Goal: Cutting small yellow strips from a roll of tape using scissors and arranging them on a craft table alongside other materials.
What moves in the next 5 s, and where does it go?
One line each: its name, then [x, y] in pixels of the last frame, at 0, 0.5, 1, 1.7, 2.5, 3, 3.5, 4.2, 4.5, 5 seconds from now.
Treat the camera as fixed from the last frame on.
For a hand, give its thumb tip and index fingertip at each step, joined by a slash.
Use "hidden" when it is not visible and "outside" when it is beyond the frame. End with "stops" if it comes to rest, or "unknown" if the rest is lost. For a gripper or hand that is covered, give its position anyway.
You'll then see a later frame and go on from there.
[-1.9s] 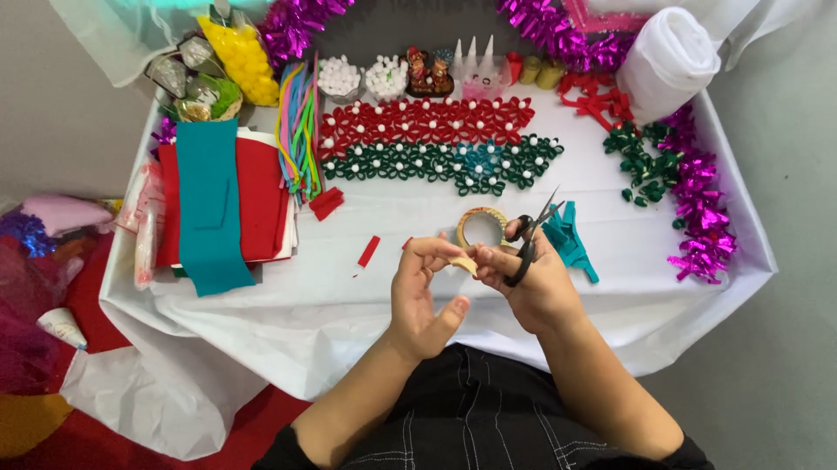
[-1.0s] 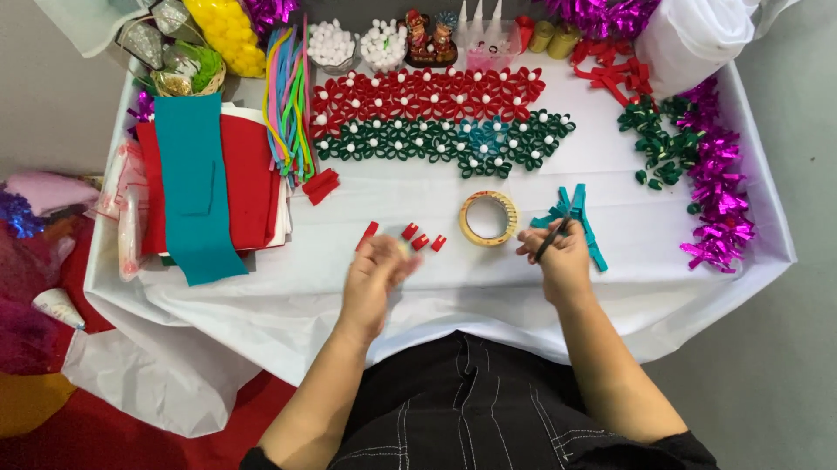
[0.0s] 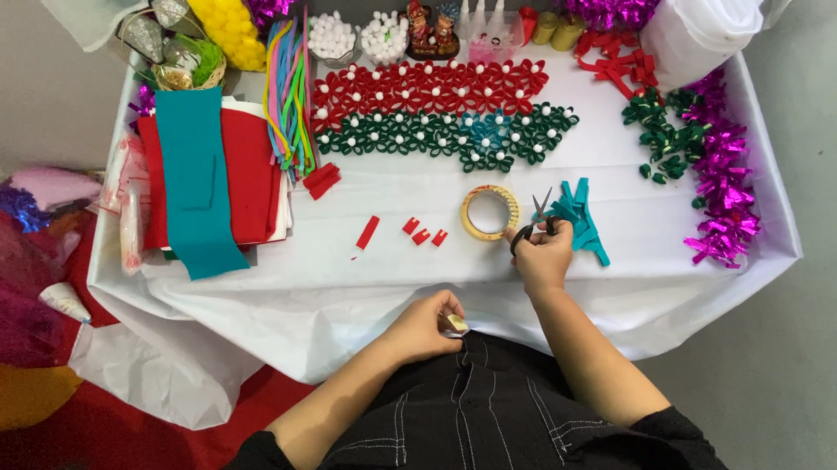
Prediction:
black-handled scissors: [538, 225] [515, 283] [516, 289] [505, 308] [499, 296] [500, 291] [497, 291] [558, 245] [554, 240] [578, 237]
small piece of yellow tape: [456, 322] [449, 301] [458, 307] [477, 250] [471, 246] [469, 245] [448, 233] [471, 248] [484, 254] [461, 216]
left hand: [462, 348]/[460, 318] [452, 312]/[453, 297] [462, 339]/[461, 302] [476, 253]/[466, 244] [480, 256]/[468, 248] [482, 255]/[471, 247] [432, 250]/[441, 228] [472, 294]/[457, 244] [485, 303]/[471, 255] [469, 254]/[451, 218]
right hand: [508, 228]/[540, 227] [492, 307]/[512, 274] [490, 322]/[504, 281] [470, 330]/[497, 316] [464, 314]/[494, 319] [469, 307]/[502, 318] [474, 324]/[504, 339] [502, 256]/[536, 233] [501, 255]/[534, 231] [542, 226]/[569, 226]

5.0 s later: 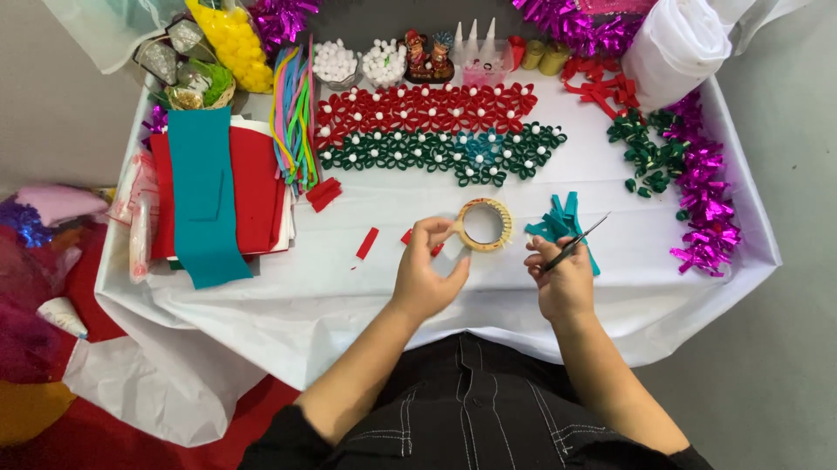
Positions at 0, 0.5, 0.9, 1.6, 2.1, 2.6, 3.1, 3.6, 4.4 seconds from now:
black-handled scissors: [569, 248] [559, 250] [534, 232] [548, 236] [499, 284] [504, 287] [502, 285] [510, 298] [569, 252]
small piece of yellow tape: [456, 226] hidden hidden [475, 222] [481, 233] [489, 241] [475, 241] [458, 253] [464, 249]
left hand: [465, 262]/[447, 227] [490, 261]/[493, 230] [489, 265]/[487, 233] [478, 237]/[468, 220] [486, 238]/[474, 228] [492, 246]/[481, 239] [478, 242]/[467, 240] [461, 251]/[454, 251] [464, 265]/[455, 260]
right hand: [534, 237]/[560, 238] [525, 249]/[557, 242] [513, 250]/[532, 228] [522, 231]/[546, 224] [469, 297]/[491, 299] [471, 300]/[492, 303] [474, 299]/[502, 310] [530, 316]/[492, 337] [532, 246]/[567, 236]

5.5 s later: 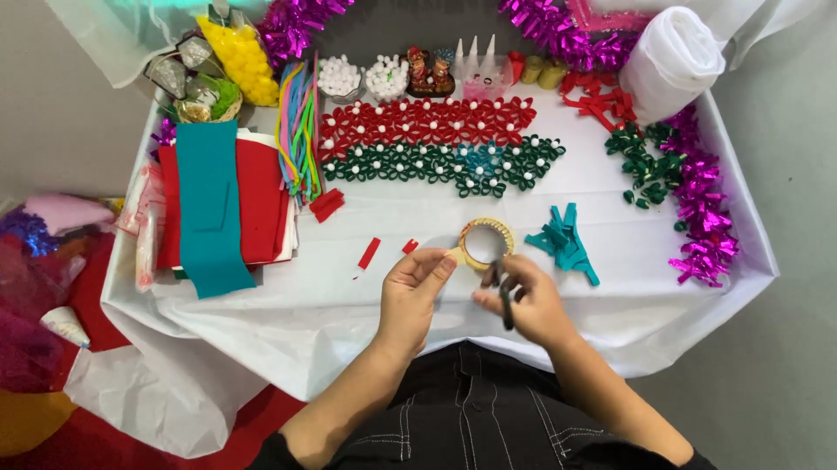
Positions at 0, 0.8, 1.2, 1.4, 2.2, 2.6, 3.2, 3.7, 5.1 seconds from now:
black-handled scissors: [504, 292] [487, 306] [487, 305] [487, 303] [486, 309] [509, 302] [546, 268] [549, 267] [501, 286]
small piece of yellow tape: [454, 255] [470, 264] [470, 264] [469, 264] [443, 267] [437, 264] [463, 270] hidden [483, 241]
left hand: [450, 258]/[448, 251] [471, 270]/[461, 260] [471, 272]/[462, 262] [470, 272]/[461, 262] [431, 272]/[438, 261] [422, 275]/[431, 258] [460, 290]/[456, 268] [478, 273]/[485, 247] [485, 247]/[477, 235]
right hand: [470, 296]/[484, 283] [461, 321]/[483, 320] [462, 318]/[484, 321] [463, 316]/[485, 321] [468, 329]/[496, 345] [507, 327]/[481, 312] [503, 272]/[538, 256] [514, 268]/[544, 263] [473, 299]/[490, 297]

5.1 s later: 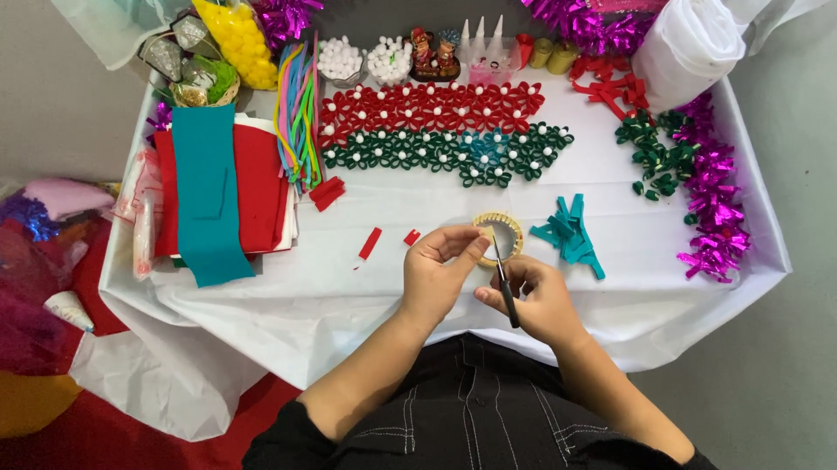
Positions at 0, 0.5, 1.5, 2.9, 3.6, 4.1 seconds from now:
black-handled scissors: [504, 279] [504, 280] [505, 298] [538, 250] [500, 286] [517, 291]
small piece of yellow tape: [487, 234] [488, 238] [450, 230] [457, 241] [474, 244] [480, 248]
left hand: [488, 240]/[480, 227] [492, 245]/[484, 234] [445, 248]/[447, 228] [472, 275]/[452, 241] [472, 248]/[470, 239] [482, 254]/[473, 231]
right hand: [475, 293]/[492, 291] [482, 291]/[502, 299] [516, 313]/[506, 338] [511, 256]/[544, 253] [472, 301]/[490, 299] [485, 290]/[506, 266]

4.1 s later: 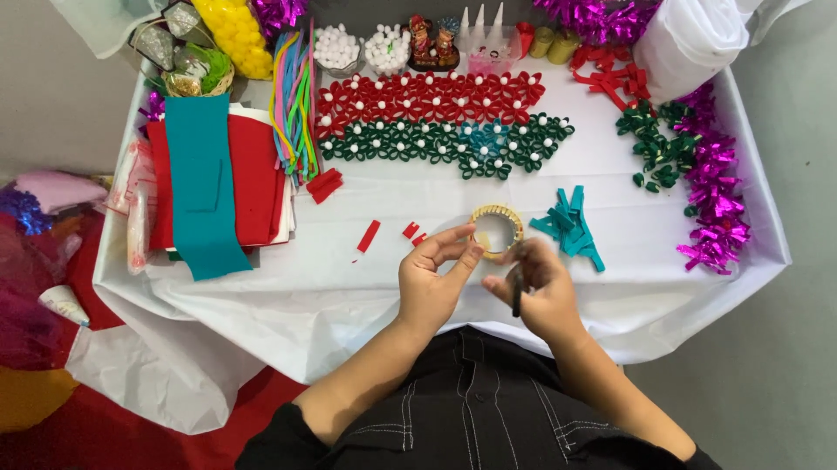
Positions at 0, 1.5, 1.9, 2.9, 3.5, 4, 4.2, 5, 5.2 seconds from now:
black-handled scissors: [517, 285] [501, 294] [502, 294] [503, 295] [505, 296] [515, 298] [547, 261] [571, 246] [559, 247]
small piece of yellow tape: [480, 242] [478, 250] [480, 252] [479, 253] [476, 255] [465, 260] [468, 262] hidden hidden
left hand: [482, 248]/[472, 224] [481, 262]/[476, 259] [482, 265]/[478, 261] [479, 263]/[477, 258] [481, 265]/[474, 265] [471, 262]/[463, 266] [471, 266]/[464, 269] [481, 270]/[479, 269] [499, 267]/[498, 266]
right hand: [484, 283]/[505, 259] [475, 314]/[502, 317] [477, 312]/[504, 317] [482, 312]/[512, 320] [482, 314]/[514, 322] [527, 305]/[525, 343] [510, 279]/[524, 261] [537, 251]/[564, 241] [530, 252]/[559, 243]

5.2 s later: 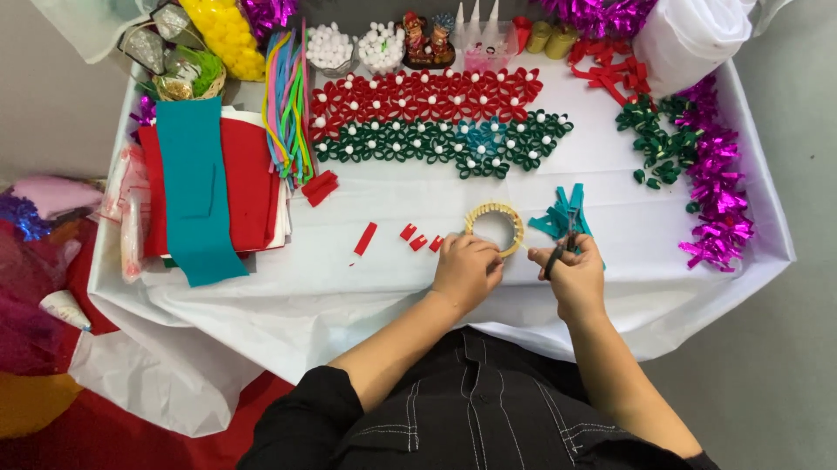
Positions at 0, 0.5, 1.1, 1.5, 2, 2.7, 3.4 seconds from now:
black-handled scissors: [560, 245] [543, 233] [540, 232] [555, 238] [548, 248] stops
left hand: [499, 267]/[499, 265] [498, 275]/[496, 274] [496, 276]/[496, 275] [503, 257]/[499, 259] [485, 263]/[507, 245] [492, 261]/[492, 260] [485, 259]/[488, 242]
right hand: [531, 252]/[560, 242] [518, 243]/[548, 234] [516, 244]/[548, 236] [526, 238]/[555, 230] [513, 247]/[545, 233] [516, 250]/[546, 241] [523, 245]/[556, 237]

